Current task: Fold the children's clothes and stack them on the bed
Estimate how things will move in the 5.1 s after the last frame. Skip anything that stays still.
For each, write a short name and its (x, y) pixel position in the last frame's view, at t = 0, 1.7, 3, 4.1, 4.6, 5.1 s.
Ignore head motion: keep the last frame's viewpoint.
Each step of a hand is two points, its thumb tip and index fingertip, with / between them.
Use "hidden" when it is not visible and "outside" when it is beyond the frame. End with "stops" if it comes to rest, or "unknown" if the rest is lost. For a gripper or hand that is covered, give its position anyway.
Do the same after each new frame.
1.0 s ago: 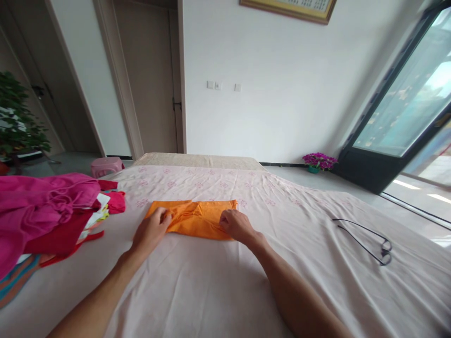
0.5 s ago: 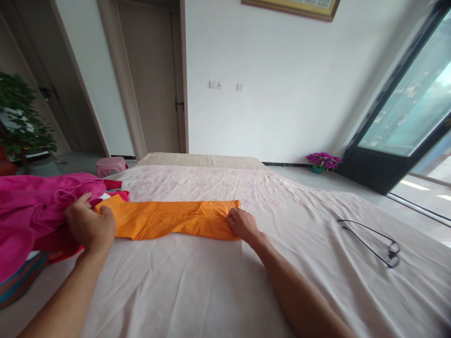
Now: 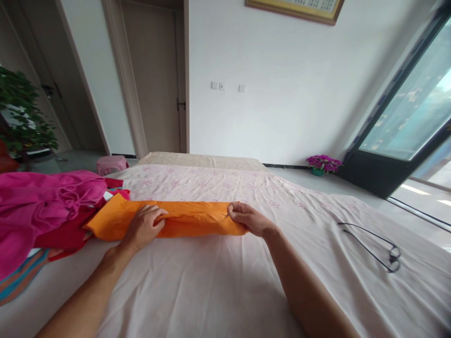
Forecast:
orange children's T-shirt: (173, 220) (43, 160) outside hidden (197, 227) (190, 227)
left hand: (161, 219)/(166, 215) outside/(0, 139) (109, 251)/(119, 237) unknown
right hand: (229, 214)/(230, 218) (239, 216)/(236, 213) (260, 231)/(265, 221) (267, 225)/(267, 223) (268, 227)/(264, 222) (238, 212)/(236, 208)

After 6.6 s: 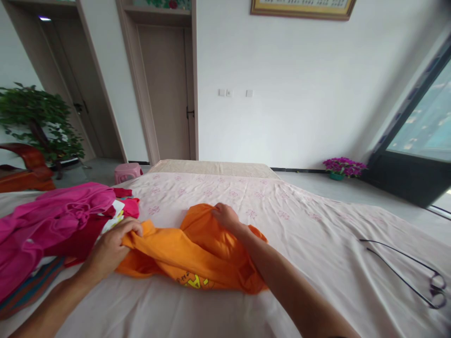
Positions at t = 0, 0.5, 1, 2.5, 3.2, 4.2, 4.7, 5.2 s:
orange children's T-shirt: (196, 252) (207, 233) (206, 237) (210, 152) (204, 202) (196, 239) stops
left hand: (127, 242)/(135, 236) (135, 241)/(145, 228) (137, 234)/(138, 232) (129, 136)/(129, 133) (140, 223)/(146, 221) (169, 221)/(171, 219) (195, 222)/(193, 210) (159, 206)/(155, 201)
right hand: (216, 209)/(216, 211) (263, 233)/(257, 226) (257, 252)/(249, 253) (282, 136)/(280, 135) (271, 219)/(269, 223) (260, 210)/(261, 213) (259, 208)/(260, 207) (242, 217)/(246, 207)

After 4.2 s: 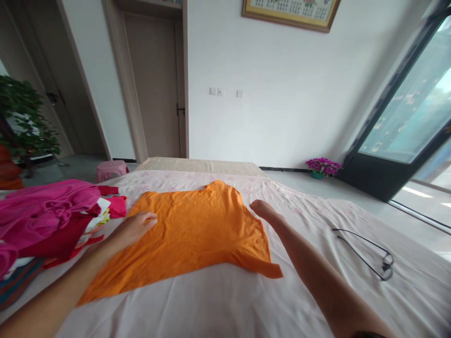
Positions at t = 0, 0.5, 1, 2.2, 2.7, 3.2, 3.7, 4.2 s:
orange children's T-shirt: (190, 235) (190, 235) (190, 235) (190, 235) (190, 235) (180, 235) stops
left hand: (160, 218)/(161, 216) (186, 218)/(184, 207) (148, 204)/(144, 199) (186, 233)/(182, 218) (133, 239)/(126, 228) stops
right hand: (248, 205)/(249, 207) (247, 203)/(248, 202) (231, 212)/(235, 203) (233, 214)/(235, 206) (264, 249)/(258, 242) (254, 247)/(254, 255) (248, 268)/(238, 262) (237, 264)/(240, 274)

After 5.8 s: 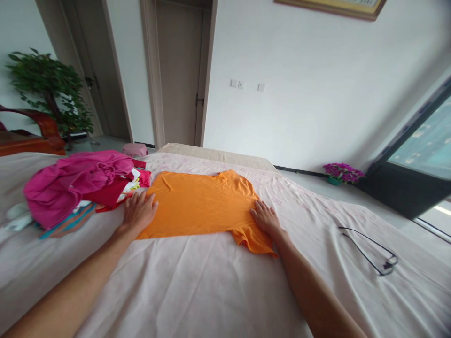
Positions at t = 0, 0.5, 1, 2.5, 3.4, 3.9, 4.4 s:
left hand: (155, 203)/(153, 196) (183, 228)/(183, 212) (165, 207)/(162, 198) (171, 188)/(167, 179) (170, 190)/(167, 181) (170, 189)/(166, 181) (162, 208)/(162, 196)
right hand: (253, 210)/(256, 202) (253, 210)/(256, 203) (253, 210)/(256, 203) (237, 201)/(240, 193) (233, 197)/(236, 189) (253, 201)/(257, 194) (261, 213)/(262, 204)

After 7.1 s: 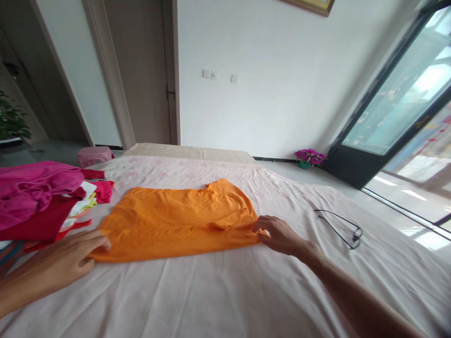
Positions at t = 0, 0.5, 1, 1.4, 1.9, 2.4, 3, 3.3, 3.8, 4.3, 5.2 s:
right hand: (264, 232)/(256, 233) (247, 212)/(243, 210) (243, 211)/(244, 204) (247, 211)/(246, 208) (243, 208)/(243, 208) (244, 204)/(245, 206) (244, 207)/(246, 207) (253, 212)/(252, 208) (274, 239)/(264, 240) (222, 230)/(218, 213) (234, 214)/(233, 202)

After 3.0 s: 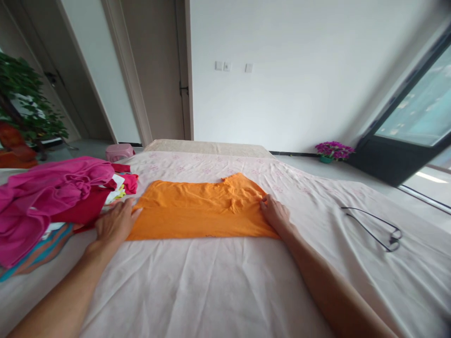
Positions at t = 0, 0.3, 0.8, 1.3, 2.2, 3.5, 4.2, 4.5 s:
orange children's T-shirt: (201, 210) (208, 212) (206, 214) (203, 216) (203, 216) (200, 215) (195, 227) (198, 226)
left hand: (139, 208)/(134, 202) (150, 230)/(151, 222) (132, 239)/(140, 242) (188, 233)/(195, 215) (187, 197)/(188, 187) (166, 187)/(164, 183) (135, 211)/(140, 209) (130, 220)/(134, 221)
right hand: (262, 202)/(264, 202) (273, 207)/(272, 203) (296, 236)/(286, 237) (242, 224)/(237, 207) (252, 209)/(251, 196) (244, 173)/(244, 174) (276, 220)/(272, 217) (277, 230)/(275, 229)

